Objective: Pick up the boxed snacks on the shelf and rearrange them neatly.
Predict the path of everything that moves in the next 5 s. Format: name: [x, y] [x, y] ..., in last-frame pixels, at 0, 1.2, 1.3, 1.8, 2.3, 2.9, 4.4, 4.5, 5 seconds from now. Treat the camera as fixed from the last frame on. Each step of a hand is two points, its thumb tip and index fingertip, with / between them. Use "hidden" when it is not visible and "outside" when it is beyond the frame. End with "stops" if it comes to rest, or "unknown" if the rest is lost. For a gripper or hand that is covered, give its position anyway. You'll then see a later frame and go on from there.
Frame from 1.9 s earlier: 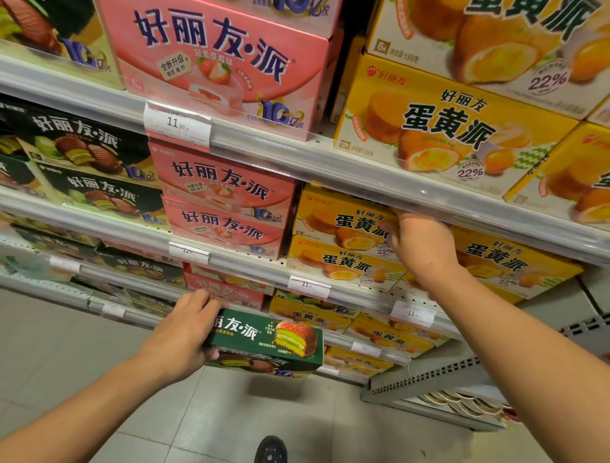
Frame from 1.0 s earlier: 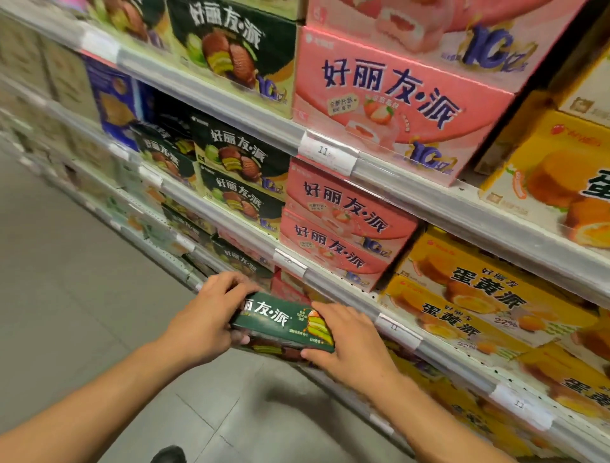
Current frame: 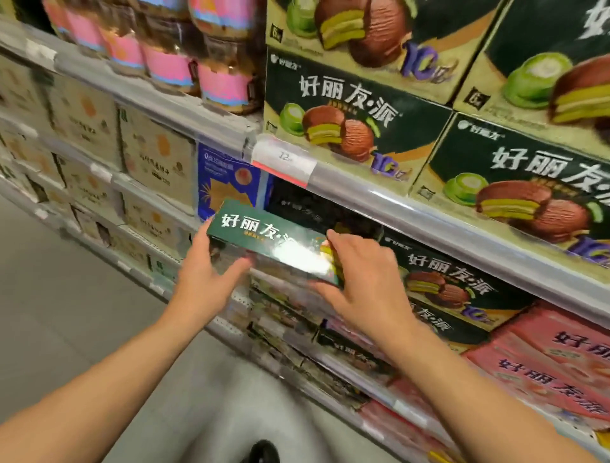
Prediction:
green matcha pie box: [274, 250] [306, 228] [308, 230] [307, 230] [315, 225] [315, 225] [315, 225] [315, 225] hidden
pink strawberry pie box: hidden hidden hidden hidden hidden hidden [363, 371] [368, 390] [403, 460]
left hand: [252, 257]/[228, 217] [274, 216]/[270, 201] [275, 218]/[269, 201] [272, 228]/[257, 203] [302, 344]/[318, 310] [311, 354]/[335, 313] [329, 349]/[333, 320] [331, 371]/[327, 336] [387, 422]/[398, 396]
right hand: [311, 285]/[329, 233] [344, 244]/[353, 230] [346, 243]/[352, 237] [348, 250]/[362, 233] [432, 405]/[440, 356] [422, 414]/[432, 364] [393, 389]/[404, 371] [395, 404]/[411, 387] outside

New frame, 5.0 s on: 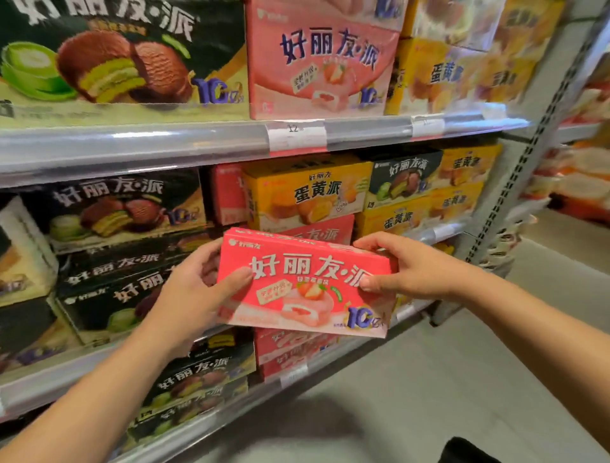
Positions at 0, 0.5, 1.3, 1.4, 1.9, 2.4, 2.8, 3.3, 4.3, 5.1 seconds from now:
pink strawberry pie box: [307, 284] [385, 237] [407, 234] [412, 234] [381, 199] [304, 196] [295, 193] [308, 192] stops
yellow egg yolk pie box: [310, 194] [310, 194] [316, 191] [322, 190] [259, 310] [267, 322] [294, 309] [345, 274] [433, 184] [413, 177]
green matcha pie box: [402, 178] [402, 178] [402, 178] [402, 178] [402, 178] [402, 178] [402, 178] [404, 175] [574, 213] [541, 244]
left hand: [252, 272]/[241, 239] [329, 216]/[321, 205] [320, 199]/[311, 160] [326, 199]/[318, 159] [278, 324]/[263, 273] [283, 329]/[271, 275] [312, 316]/[301, 266] [367, 279]/[355, 236] [448, 184]/[445, 150] [462, 183]/[447, 159]
right hand: [357, 289]/[352, 250] [411, 237]/[392, 205] [434, 227]/[410, 195] [440, 226]/[413, 192] [418, 192]/[395, 154] [326, 188]/[324, 161] [319, 184]/[315, 146] [399, 192]/[396, 156] [583, 221]/[566, 180] [555, 248]/[515, 210]

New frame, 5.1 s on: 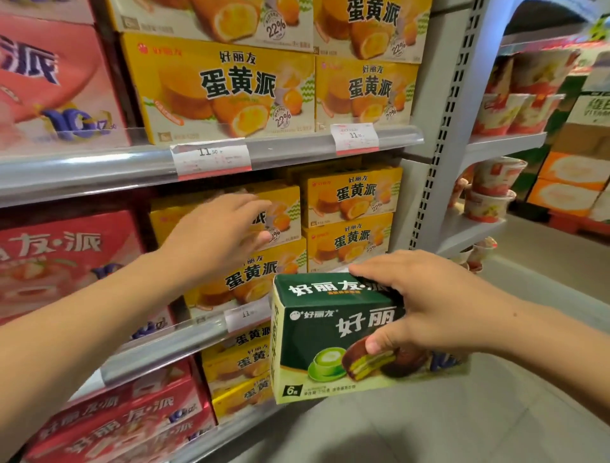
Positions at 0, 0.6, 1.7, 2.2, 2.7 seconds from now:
yellow egg yolk pie box: [229, 224] [178, 237] stops
green matcha pie box: [367, 334] outside outside outside outside
left hand: [277, 234]/[273, 198] outside outside outside outside
right hand: [360, 354]/[341, 275] outside outside outside outside

